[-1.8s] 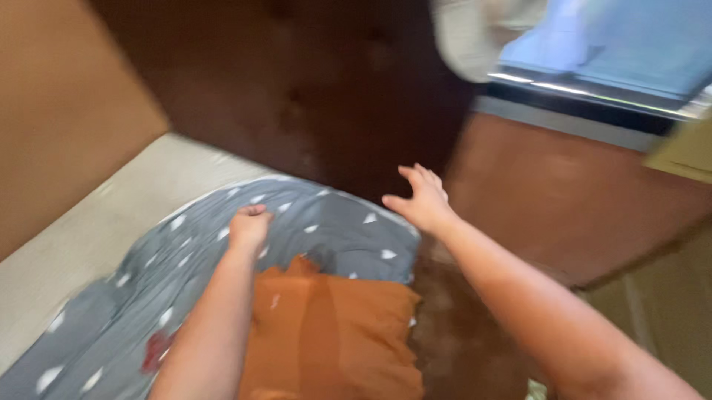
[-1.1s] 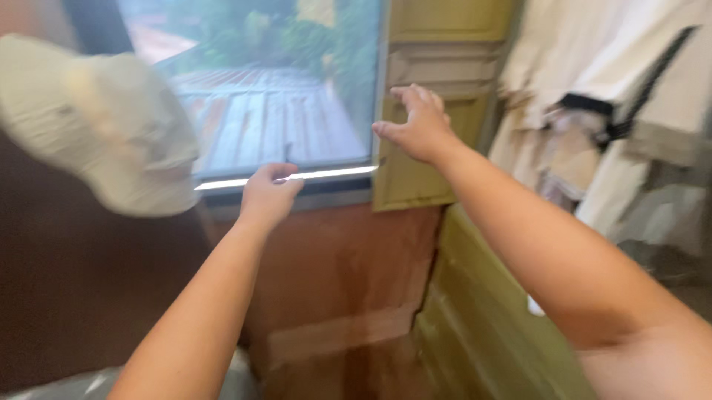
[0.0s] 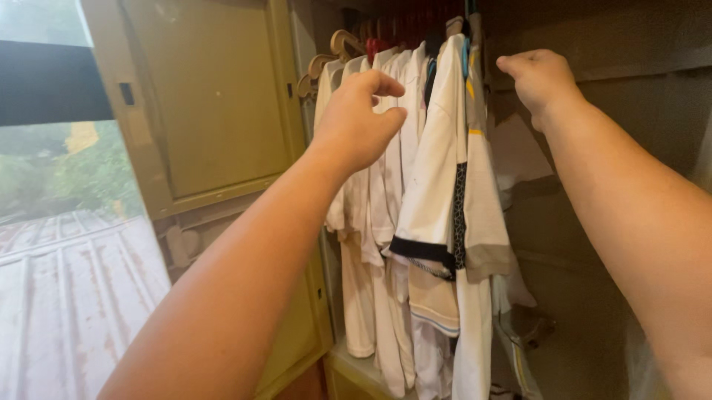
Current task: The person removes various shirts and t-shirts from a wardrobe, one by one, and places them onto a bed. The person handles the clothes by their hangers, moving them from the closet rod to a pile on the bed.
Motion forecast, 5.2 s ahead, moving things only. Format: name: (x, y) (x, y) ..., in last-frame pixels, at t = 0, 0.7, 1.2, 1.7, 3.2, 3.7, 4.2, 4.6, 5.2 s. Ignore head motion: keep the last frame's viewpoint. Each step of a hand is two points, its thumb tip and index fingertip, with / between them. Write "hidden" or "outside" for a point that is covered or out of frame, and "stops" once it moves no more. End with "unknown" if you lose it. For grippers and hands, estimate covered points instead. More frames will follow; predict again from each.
grey and white polo with yellow stripes on blue hanger: (485, 211) (475, 187) (478, 188) (486, 184) (266, 251) (182, 313) (216, 262) (251, 254) (259, 251)
left hand: (399, 113)/(393, 94) (442, 89)/(452, 71) (430, 91)/(449, 72) (429, 96)/(449, 71) (118, 36)/(148, 63) (144, 139)/(135, 134) (169, 108)/(158, 93) (229, 66)/(202, 78) (240, 68)/(221, 82)
right hand: (501, 59)/(508, 62) (465, 34)/(462, 47) (483, 26)/(484, 23) (491, 4)/outside (118, 55)/(125, 18) (105, 141)/(144, 80) (314, 46)/(308, 27) (481, 48)/(485, 34) (461, 49)/(466, 42)

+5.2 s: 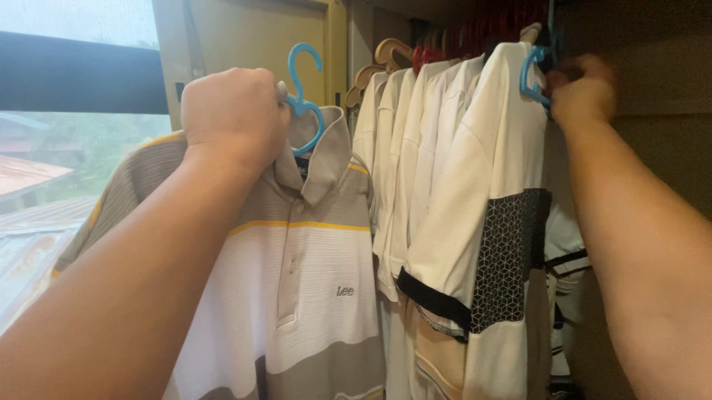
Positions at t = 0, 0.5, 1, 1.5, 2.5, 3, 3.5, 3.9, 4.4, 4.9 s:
grey and white polo with yellow stripes on blue hanger: (278, 283) (270, 296) (236, 342) outside outside outside outside hidden hidden hidden
empty blue plastic hanger: (541, 76) (554, 90) (570, 126) (387, 197) outside outside outside hidden hidden hidden
left hand: (281, 97)/(262, 110) (252, 121)/(240, 120) (215, 168)/(219, 151) (158, 205)/(143, 172) (142, 267)/(149, 286) outside/(20, 361) outside outside unknown
right hand: (553, 78)/(561, 70) (572, 58)/(581, 56) (576, 60)/(577, 60) (392, 149)/(399, 126) (111, 350)/(111, 335) (93, 379)/(113, 353) (119, 399)/(121, 383) outside outside unknown

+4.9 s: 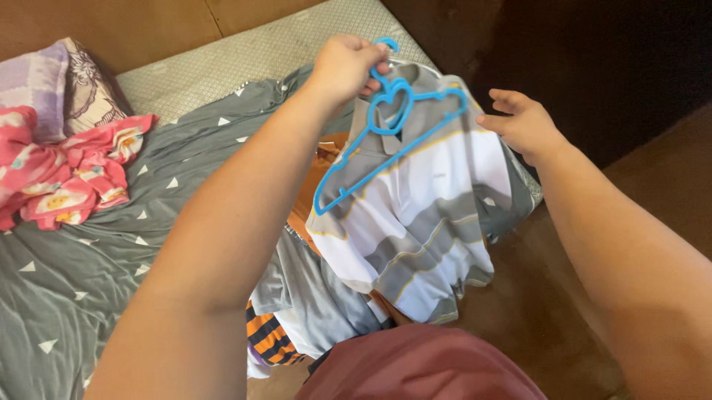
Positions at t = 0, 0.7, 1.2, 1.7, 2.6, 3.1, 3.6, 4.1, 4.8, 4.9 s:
grey and white polo with yellow stripes on blue hanger: (406, 206) (368, 223) (394, 236) (394, 236) hidden hidden hidden hidden hidden hidden
empty blue plastic hanger: (387, 136) (321, 156) (339, 149) (339, 149) hidden hidden hidden hidden hidden hidden
left hand: (385, 47)/(385, 64) (295, 115)/(294, 117) (384, 113)/(385, 111) (643, 118)/(651, 101) unknown
right hand: (481, 120)/(493, 95) (450, 161)/(456, 143) (496, 154)/(506, 136) outside unknown

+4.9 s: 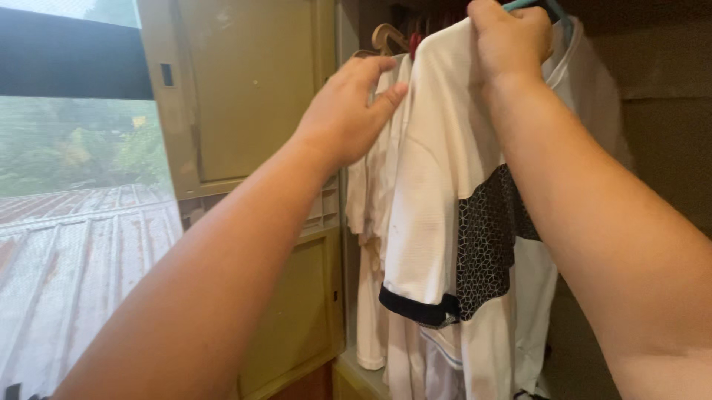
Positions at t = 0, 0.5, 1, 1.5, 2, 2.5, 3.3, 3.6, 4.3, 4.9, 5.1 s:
white t-shirt with black patterned band on teal hanger: (473, 222) (407, 296) (204, 375) outside outside outside outside (204, 365) (281, 314) (286, 313) (287, 325)
black polo with white stripes on red hanger: hidden hidden (463, 229) (463, 229) (463, 229) (463, 229) (463, 229) (463, 229) (507, 200) (501, 194) (502, 190)
left hand: (401, 86)/(387, 60) (276, 59)/(274, 55) (106, 74)/(136, 106) (31, 204)/(29, 197) (1, 210)/(7, 217) (55, 198)/(56, 199) (128, 165)/(147, 185) (178, 135)/(187, 151) (299, 131)/(290, 145) (300, 138)/(290, 152) (294, 146)/(286, 157)
right hand: (475, 5)/(485, 27) (335, 45)/(388, 27) (91, 106)/(166, 100) (167, 186)/(182, 167) (204, 195)/(207, 196) (182, 194)/(186, 191) (249, 187)/(248, 187) (295, 117)/(303, 120) (505, 36)/(501, 46) (489, 39)/(495, 30) (488, 36)/(493, 36)

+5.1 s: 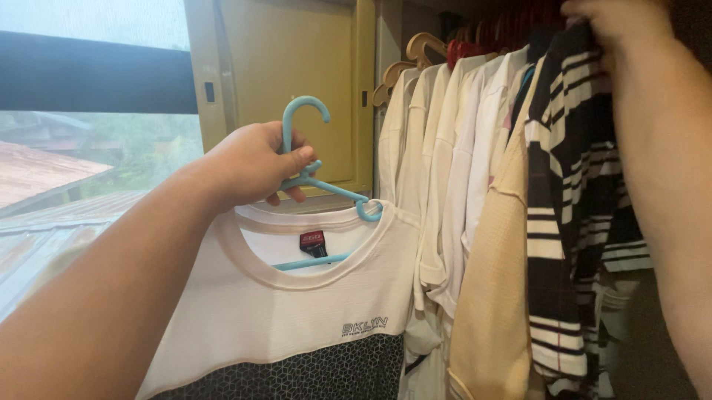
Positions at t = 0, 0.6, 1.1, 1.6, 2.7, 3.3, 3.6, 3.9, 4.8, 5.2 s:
white t-shirt with black patterned band on teal hanger: (295, 339) (228, 385) outside outside outside outside outside (235, 379) (366, 325) (354, 326)
black polo with white stripes on red hanger: (573, 211) (555, 253) (422, 275) outside (50, 387) outside outside (307, 343) (424, 298) (415, 299)
beige polo with blue trim on red hanger: (495, 267) (495, 267) (495, 267) (495, 267) (495, 267) (495, 267) (495, 267) (495, 267) (526, 254) (513, 241)
left hand: (314, 148)/(308, 160) (211, 133)/(219, 155) (91, 156)/(136, 165) outside/(31, 206) (21, 207)/(62, 228) (128, 160)/(170, 160) (187, 140)/(219, 143) (276, 121)/(293, 123) (401, 117)/(411, 119) (388, 119)/(395, 125)
right hand: (567, 21)/(575, 21) (501, 60)/(536, 36) (289, 161)/(311, 73) (26, 268)/(48, 157) (9, 374)/(23, 267) (111, 341)/(103, 242) (256, 204)/(257, 172) (458, 97)/(467, 77) (572, 15)/(558, 31) (558, 24)/(563, 21)

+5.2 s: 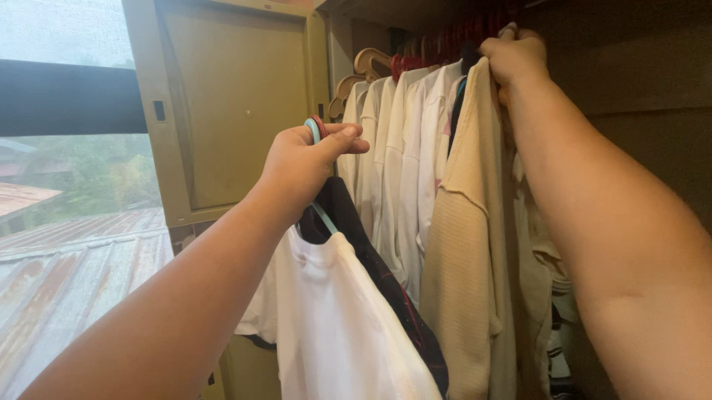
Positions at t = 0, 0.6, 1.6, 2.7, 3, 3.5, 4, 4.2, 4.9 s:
white t-shirt with black patterned band on teal hanger: (334, 328) (322, 342) outside outside outside outside hidden hidden hidden
black polo with white stripes on red hanger: (389, 294) (375, 306) outside outside outside outside hidden hidden hidden
beige polo with blue trim on red hanger: (473, 233) (484, 235) (378, 389) outside outside outside outside hidden hidden
left hand: (349, 129)/(356, 134) (331, 132)/(340, 133) (132, 180)/(169, 174) outside outside outside unknown
right hand: (490, 39)/(494, 36) (495, 29)/(508, 14) (287, 221)/(297, 134) outside outside outside unknown

